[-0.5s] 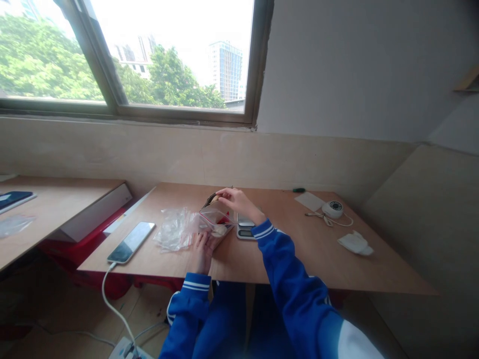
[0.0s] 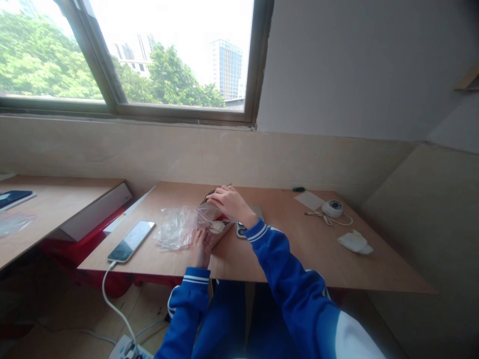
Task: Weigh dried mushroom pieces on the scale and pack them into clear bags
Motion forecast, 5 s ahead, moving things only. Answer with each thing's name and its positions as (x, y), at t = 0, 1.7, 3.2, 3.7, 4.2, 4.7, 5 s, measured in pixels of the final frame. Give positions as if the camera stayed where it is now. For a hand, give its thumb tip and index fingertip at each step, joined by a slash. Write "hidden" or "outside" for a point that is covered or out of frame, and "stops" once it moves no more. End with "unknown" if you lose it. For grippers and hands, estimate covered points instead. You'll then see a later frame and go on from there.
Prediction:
clear zip bag: (213, 221) (217, 230) (219, 233) (220, 234) (222, 235) (219, 230) (218, 227)
round cream mushroom piece: (217, 226) (238, 193) (230, 187) (224, 193) (225, 198) hidden hidden
left hand: (207, 229)/(205, 229) (206, 227)/(206, 222) (209, 228)/(211, 224) (211, 228)/(214, 221) stops
right hand: (212, 200)/(209, 198) (241, 196)/(243, 190) (233, 185)/(224, 183) (223, 186)/(223, 186) (224, 196)/(224, 195) (224, 198)/(221, 195) (218, 208)/(214, 196)

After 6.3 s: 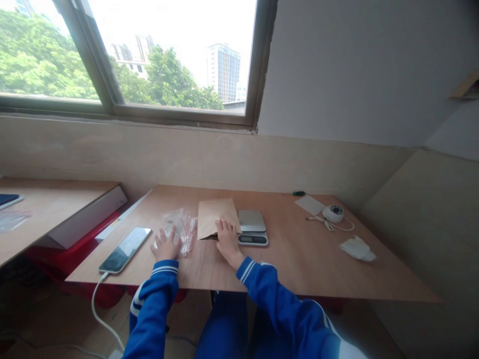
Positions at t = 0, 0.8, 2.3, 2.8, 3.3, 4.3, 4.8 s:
left hand: (180, 236)/(174, 227) (173, 236)/(175, 229) (219, 240)/(220, 245) stops
right hand: (219, 238)/(214, 222) (264, 245)/(258, 243) (268, 232)/(260, 235) (267, 232)/(259, 238) (266, 232)/(258, 239) (277, 233)/(271, 237) (276, 234)/(270, 237)

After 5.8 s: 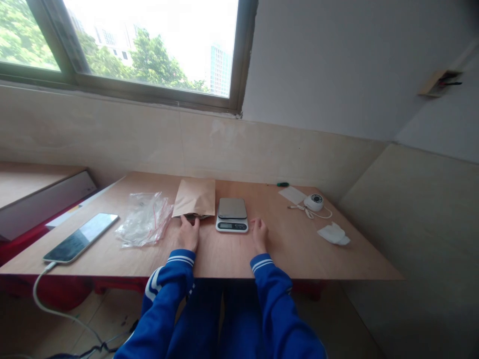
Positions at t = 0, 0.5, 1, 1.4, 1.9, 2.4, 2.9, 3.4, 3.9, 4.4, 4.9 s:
round cream mushroom piece: hidden hidden hidden hidden hidden hidden hidden (195, 218) (214, 223) (240, 208) (238, 211)
orange-tan mushroom slice: hidden hidden (189, 219) (188, 223) (227, 204) stops
left hand: (197, 218)/(186, 217) (199, 216)/(189, 217) (192, 220)/(191, 223) (186, 229)/(187, 230) (227, 209)/(229, 203) (210, 214)/(207, 209) (203, 216)/(193, 218) (201, 216)/(189, 218) (220, 226)/(212, 220) (241, 212)/(239, 203) (202, 223)/(202, 217)

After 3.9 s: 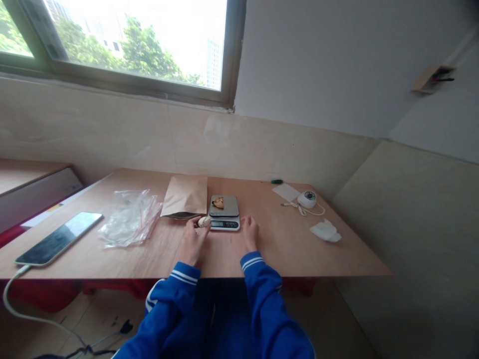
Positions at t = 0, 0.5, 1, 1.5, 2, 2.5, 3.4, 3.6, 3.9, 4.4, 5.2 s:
round cream mushroom piece: (204, 221) (232, 206) stops
dark dried mushroom strip: hidden hidden hidden hidden hidden hidden (181, 221) (181, 223) (178, 229) (216, 211) (219, 209)
left hand: (210, 225)/(202, 218) (232, 210)/(231, 200) (191, 222)/(192, 216) (189, 217)/(186, 216) (192, 215)/(182, 215) (190, 213)/(185, 215) (180, 221)/(179, 223) (177, 222)/(176, 227) (175, 226)/(175, 231) (212, 207)/(211, 211) (210, 204)/(210, 204)

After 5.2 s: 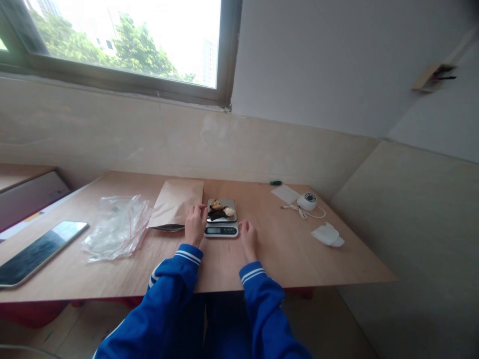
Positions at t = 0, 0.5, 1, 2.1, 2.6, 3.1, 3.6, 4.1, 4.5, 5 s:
clear zip bag: (125, 225) (125, 225) (125, 225) (126, 222) (190, 217) (201, 225) (211, 234) (200, 224) (196, 220) (200, 217)
round cream mushroom piece: (229, 212) (229, 212) (229, 212) (229, 212) (229, 212) (229, 212) (229, 212) (229, 212) (228, 212) (210, 215)
left hand: (206, 210)/(206, 210) (163, 234)/(165, 239) (163, 228)/(165, 237) (120, 227)/(122, 229) (182, 255)/(188, 242) (212, 257)/(213, 238) (210, 244)/(212, 245) (201, 237)/(202, 237) (199, 233)/(201, 232) (198, 234)/(202, 235)
right hand: (245, 221)/(238, 227) (245, 222)/(239, 228) (245, 222)/(238, 228) (244, 222)/(238, 228) (207, 260)/(208, 245) (217, 256)/(213, 251) (231, 241)/(227, 241) (232, 216)/(231, 210) (227, 215)/(229, 210) (208, 214)/(210, 214)

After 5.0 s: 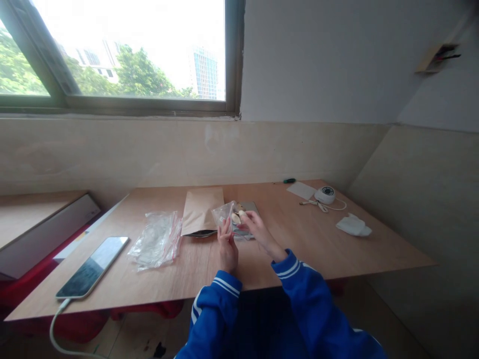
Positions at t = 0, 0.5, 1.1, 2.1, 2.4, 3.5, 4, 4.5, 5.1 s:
clear zip bag: (231, 219) (232, 221) (233, 222) (234, 222) (231, 221) (234, 224) (231, 225) (232, 225) (247, 240)
round cream mushroom piece: (242, 215) hidden hidden hidden hidden hidden hidden hidden (236, 244)
orange-tan mushroom slice: (240, 207) (240, 207) (240, 207) (240, 207) (239, 208) (239, 213) hidden hidden (254, 246)
dark dried mushroom strip: hidden hidden (251, 218) (234, 222) (233, 224) (232, 230) (230, 231) (229, 231) (244, 243)
left hand: (232, 235)/(235, 236) (229, 236)/(229, 238) (226, 236)/(225, 237) stops
right hand: (241, 215)/(240, 215) (241, 223)/(236, 227) (246, 219)/(247, 218) (241, 216)/(242, 217) (229, 216)/(228, 218) (247, 217)/(244, 212) (232, 223)/(227, 220) (229, 246)/(239, 221) (259, 232)/(259, 229)

